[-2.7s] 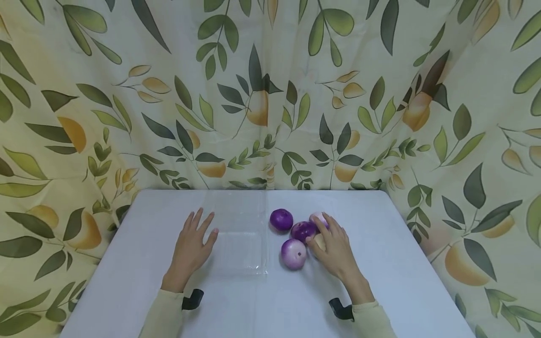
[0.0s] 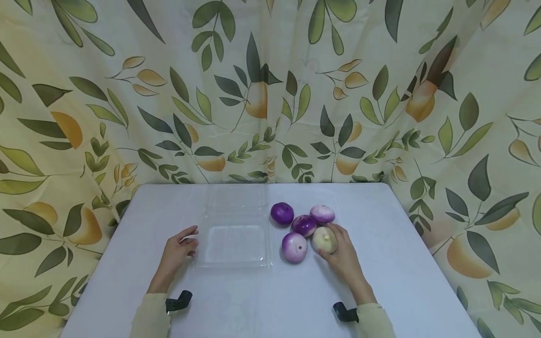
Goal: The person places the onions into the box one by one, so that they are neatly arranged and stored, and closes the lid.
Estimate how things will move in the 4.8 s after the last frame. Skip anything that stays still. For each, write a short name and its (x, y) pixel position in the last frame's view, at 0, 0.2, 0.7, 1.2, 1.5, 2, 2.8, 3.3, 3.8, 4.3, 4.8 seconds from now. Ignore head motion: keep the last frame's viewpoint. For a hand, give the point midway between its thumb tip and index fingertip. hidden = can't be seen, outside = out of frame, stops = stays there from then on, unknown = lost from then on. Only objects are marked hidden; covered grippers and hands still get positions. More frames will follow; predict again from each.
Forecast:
pale yellow peeled onion: (324, 240) (323, 240) (322, 239) (326, 234) (321, 233) (312, 230) (288, 231) (271, 231) (255, 232) (241, 231) (229, 232)
right hand: (333, 236) (333, 237) (332, 238) (335, 234) (331, 232) (321, 231) (296, 232) (279, 232) (263, 232) (248, 231) (238, 232)

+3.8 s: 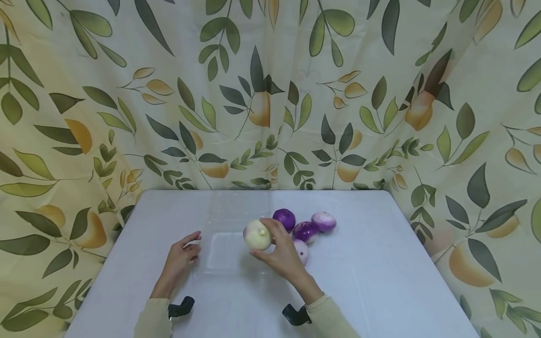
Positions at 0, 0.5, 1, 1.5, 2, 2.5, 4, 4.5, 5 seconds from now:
pale yellow peeled onion: (257, 236) (243, 235) (232, 236) (222, 237) stops
right hand: (265, 236) (250, 235) (240, 236) (230, 236) (229, 235) (228, 237) (230, 236) (234, 228) (245, 222)

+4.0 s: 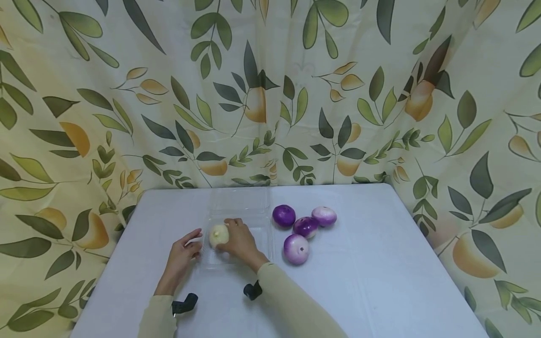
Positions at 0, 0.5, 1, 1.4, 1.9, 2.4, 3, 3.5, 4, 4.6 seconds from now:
right hand: (230, 234) (233, 225) (243, 220) (257, 219) (275, 222) (291, 225) (303, 230) (306, 237) (306, 245) (306, 246)

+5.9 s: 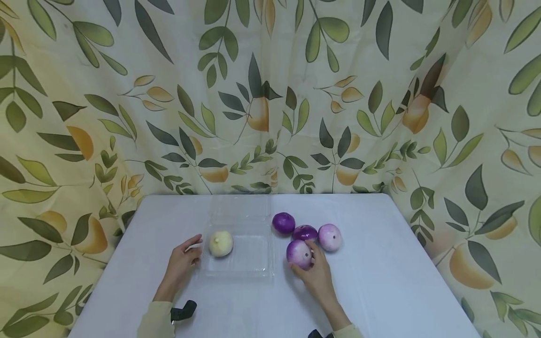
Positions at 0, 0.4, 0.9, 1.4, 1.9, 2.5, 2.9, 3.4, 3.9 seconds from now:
purple and white onion: (299, 254) (302, 247) (297, 243) (287, 238) (273, 240) (256, 246) (246, 249) (239, 252) (229, 253)
right hand: (308, 252) (311, 247) (305, 241) (295, 236) (280, 238) (264, 244) (254, 248) (247, 250) (238, 251)

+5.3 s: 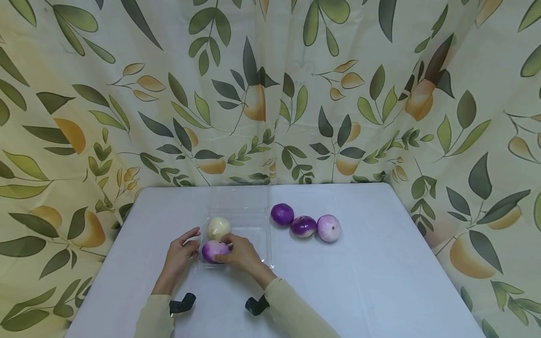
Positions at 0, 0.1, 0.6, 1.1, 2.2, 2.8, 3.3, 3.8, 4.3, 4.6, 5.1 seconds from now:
right hand: (227, 249) (227, 250) (227, 249) (234, 243) (261, 234) (279, 233) (298, 230) (314, 227) (328, 222) (336, 221) (342, 223)

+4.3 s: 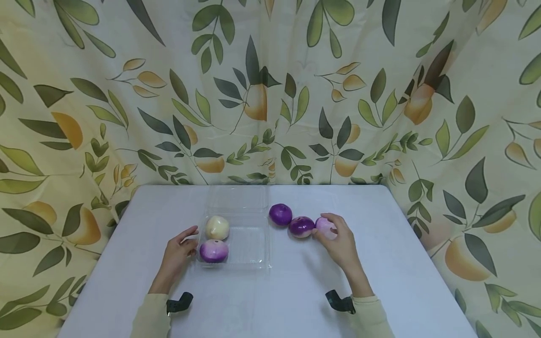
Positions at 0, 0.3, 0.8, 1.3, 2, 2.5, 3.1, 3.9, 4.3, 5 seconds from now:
pale lilac onion: (326, 228) (326, 228) (326, 228) (327, 231) (327, 231) (327, 231) (328, 230) (331, 222) (325, 219) (306, 224)
right hand: (327, 222) (335, 222) (340, 224) (339, 227) (338, 228) (337, 229) (338, 229) (340, 220) (334, 218) (315, 222)

